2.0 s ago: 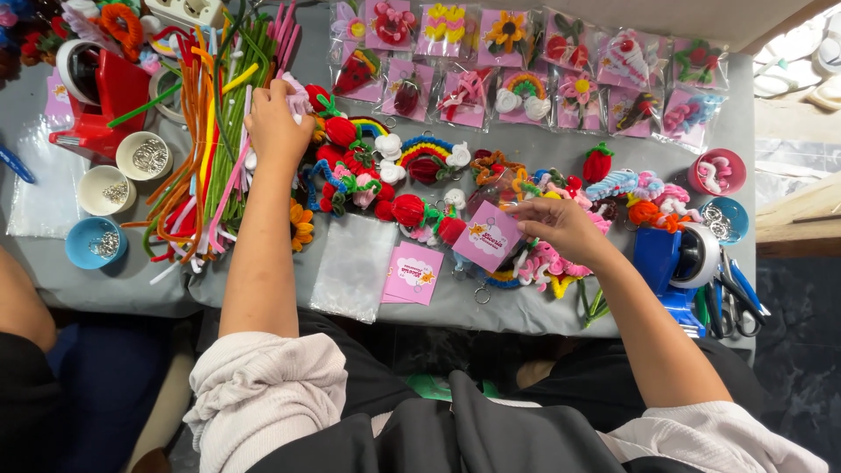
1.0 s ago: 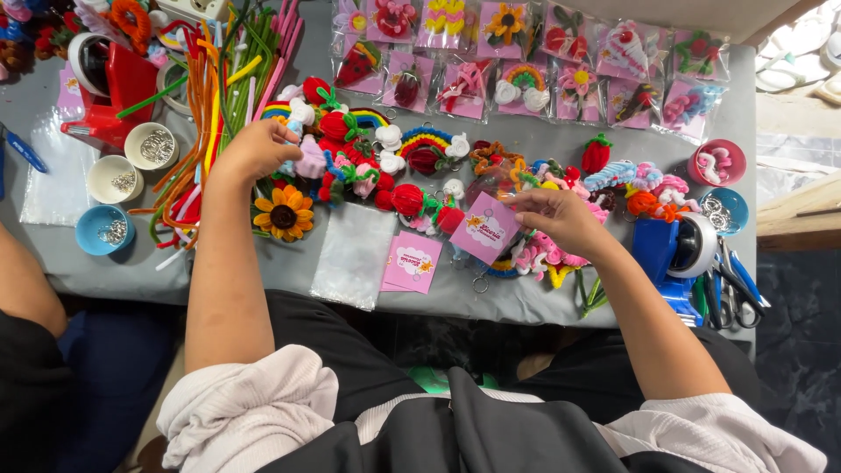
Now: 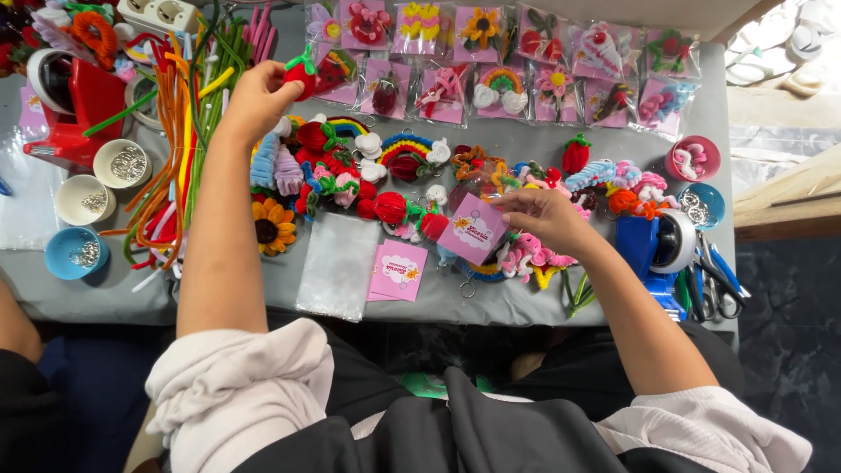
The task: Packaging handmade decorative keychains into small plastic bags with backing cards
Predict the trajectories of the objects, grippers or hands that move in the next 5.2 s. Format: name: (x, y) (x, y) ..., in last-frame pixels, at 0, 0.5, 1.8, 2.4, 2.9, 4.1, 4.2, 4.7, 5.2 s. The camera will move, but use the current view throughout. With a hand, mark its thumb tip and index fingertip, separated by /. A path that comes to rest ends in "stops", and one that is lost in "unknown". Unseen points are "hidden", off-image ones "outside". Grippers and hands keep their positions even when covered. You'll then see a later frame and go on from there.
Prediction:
red pipe-cleaner strawberry keychain: (300, 79) (414, 195) (459, 215) (442, 198) (463, 215) (500, 209) (526, 187) (554, 167) (541, 177)
clear plastic bag with pink backing card: (474, 227) (490, 224) (479, 247) (479, 248) (479, 248) (479, 248) (479, 248) (478, 249) (502, 255)
left hand: (300, 83)/(300, 82) (411, 195)/(408, 185) (445, 209)/(464, 215) (428, 203)/(443, 200) (459, 235)/(459, 203) (448, 234)/(445, 211) (442, 227)/(436, 210) (478, 211)/(462, 193) (486, 248)/(494, 243)
right hand: (505, 217)/(490, 204) (526, 217)/(511, 199) (496, 207)/(494, 202) (700, 145)/(703, 145) (632, 149)/(625, 147) (526, 212)/(525, 203) (558, 187)/(555, 178) (586, 171)/(584, 166) (573, 178)/(571, 172)

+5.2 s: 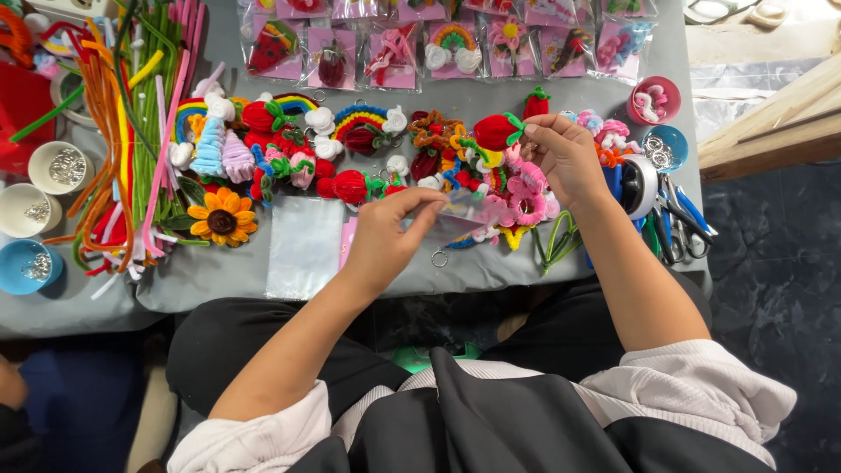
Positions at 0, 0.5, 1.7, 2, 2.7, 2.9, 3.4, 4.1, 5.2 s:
red pipe-cleaner strawberry keychain: (497, 131) (489, 138) (465, 154) (452, 167) (441, 186) (439, 186) (443, 181) (466, 162) (460, 157)
clear plastic bag with pink backing card: (457, 213) (408, 224) (410, 221) (413, 221) (410, 224) (411, 228) (411, 233) (407, 228) (419, 223)
left hand: (442, 208)/(449, 202) (386, 190)/(391, 188) (406, 184)/(405, 178) (412, 185)/(410, 179) (416, 186)/(419, 181) (416, 189)/(421, 186) (409, 183)/(420, 190) (410, 187)/(412, 184) (414, 184)/(415, 184)
right hand: (529, 129)/(527, 123) (520, 135)/(518, 129) (495, 141)/(491, 139) (480, 151)/(477, 147) (462, 170)/(457, 164) (459, 166)/(456, 162) (462, 165)/(459, 161) (498, 142)/(486, 133) (444, 188)/(445, 184)

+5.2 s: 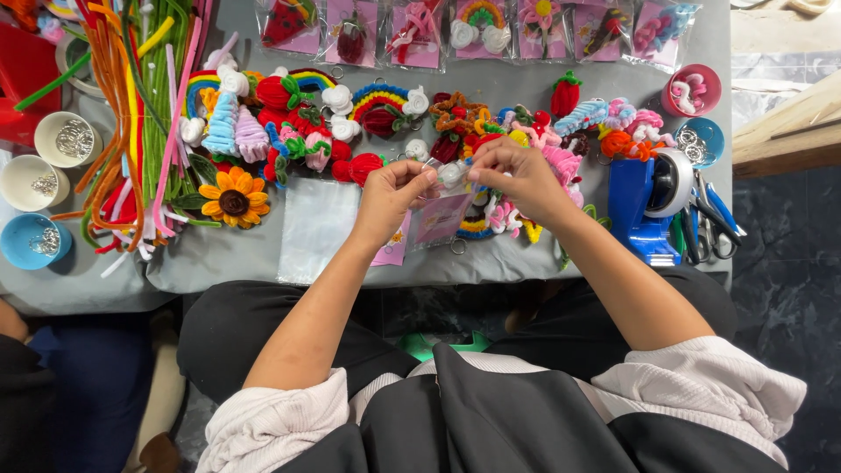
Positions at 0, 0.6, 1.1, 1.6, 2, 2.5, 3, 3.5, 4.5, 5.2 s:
red pipe-cleaner strawberry keychain: (486, 143) (486, 143) (487, 149) (483, 147) (482, 144) (488, 123) (458, 137) (452, 151) (469, 144) (492, 132)
clear plastic bag with pink backing card: (442, 214) (420, 203) (419, 206) (428, 208) (422, 212) (427, 212) (444, 211) (447, 216) (458, 213) (456, 215)
left hand: (437, 173)/(438, 173) (411, 156)/(411, 157) (402, 158)/(401, 157) (411, 165)/(413, 135) (408, 166)/(429, 148) (414, 164)/(421, 148) (432, 174)/(442, 162) (431, 180)/(459, 169) (431, 174)/(438, 174) (433, 174)/(442, 179)
right hand: (469, 179)/(470, 174) (478, 289)/(480, 296) (517, 162)/(514, 142) (509, 155)/(506, 145) (507, 146)/(506, 135) (516, 132)/(518, 124) (473, 169)/(470, 158) (468, 175)/(467, 171) (494, 140)/(496, 155) (526, 117)/(521, 113)

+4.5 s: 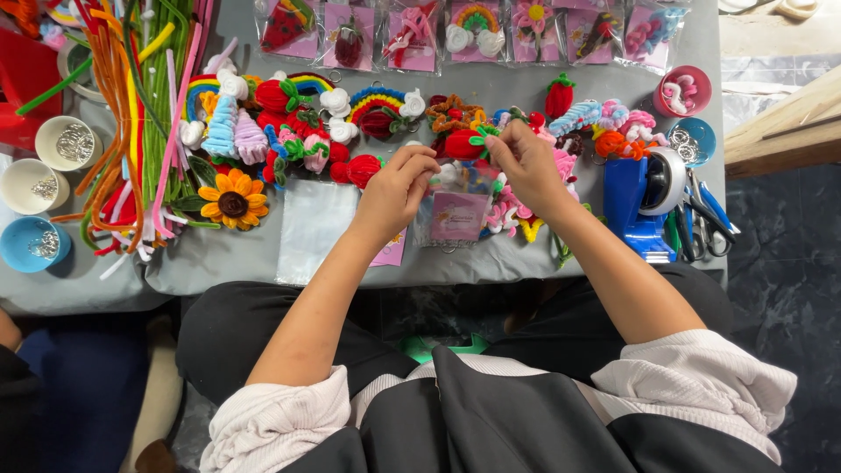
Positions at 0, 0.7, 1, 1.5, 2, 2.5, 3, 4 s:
red pipe-cleaner strawberry keychain: (465, 145) (487, 132) (471, 153) (454, 192) (455, 207) (461, 216) (481, 169) (498, 136)
clear plastic bag with pink backing card: (456, 213) (453, 214) (456, 213) (456, 218) (454, 224) (454, 227) (476, 197) (493, 179)
left hand: (429, 174)/(435, 174) (431, 174)/(439, 179) (436, 177)/(445, 182) (441, 180)/(448, 183) (443, 180)/(450, 186) (447, 182)/(455, 187) (419, 171)/(395, 134) (471, 218)/(451, 202)
right hand: (490, 140)/(492, 155) (521, 117)/(516, 113) (504, 136)/(495, 136) (482, 169)/(467, 176) (475, 187)/(465, 200) (468, 190)/(458, 199) (497, 162)/(494, 156) (519, 130)/(518, 124)

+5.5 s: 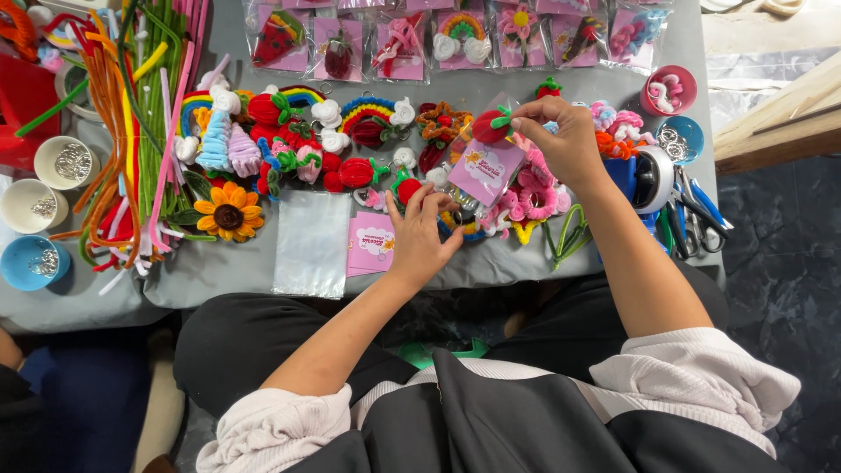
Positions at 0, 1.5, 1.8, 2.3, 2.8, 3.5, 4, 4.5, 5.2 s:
red pipe-cleaner strawberry keychain: (491, 126) (438, 176) (435, 183) (424, 196) (433, 201) (438, 183) stops
clear plastic bag with pink backing card: (485, 168) (432, 191) (425, 196) (423, 201) (429, 206) (433, 194) (437, 200) (437, 192) (435, 200)
left hand: (462, 227)/(450, 203) (397, 178)/(414, 174) (388, 166)/(404, 155) (388, 165)/(408, 158) (399, 168)/(420, 163) (394, 174)/(407, 177) (401, 177)/(418, 183) (396, 175)/(413, 179) (403, 176)/(423, 179)
right hand: (509, 123)/(511, 117) (487, 163)/(461, 162) (476, 168)/(449, 165) (457, 193)/(445, 180) (454, 192)/(450, 188) (465, 186)/(457, 166) (469, 191)/(455, 175) (476, 156)/(463, 154) (469, 171)/(447, 169)

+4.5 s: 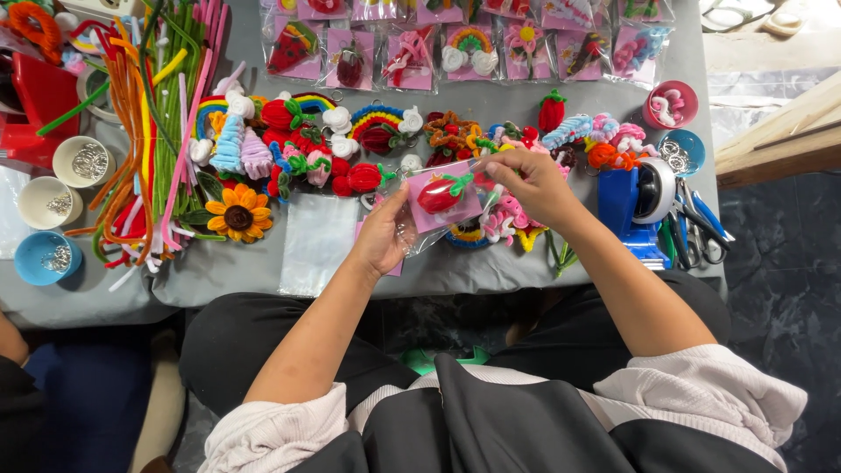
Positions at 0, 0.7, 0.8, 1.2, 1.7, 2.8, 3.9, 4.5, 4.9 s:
red pipe-cleaner strawberry keychain: (440, 194) (445, 197) (445, 200) (445, 207) (432, 200) (439, 207) (439, 202) (427, 210) (418, 203)
clear plastic bag with pink backing card: (444, 200) (442, 208) (442, 209) (441, 215) (437, 202) (441, 208) (431, 208) (434, 211) (428, 206)
left hand: (405, 183)/(420, 188) (412, 184)/(431, 187) (414, 186)/(430, 189) (422, 176)/(448, 184) (403, 177)/(430, 180) (409, 184)/(431, 188) (397, 192)/(419, 177) (397, 195)/(420, 194) (390, 190)/(412, 188)
right hand: (484, 166)/(471, 163) (477, 180)/(455, 177) (483, 181)/(463, 177) (477, 197)/(464, 192) (483, 205)/(476, 191) (486, 186)/(473, 183) (479, 199)/(465, 192) (475, 219)/(453, 196) (487, 207)/(465, 187)

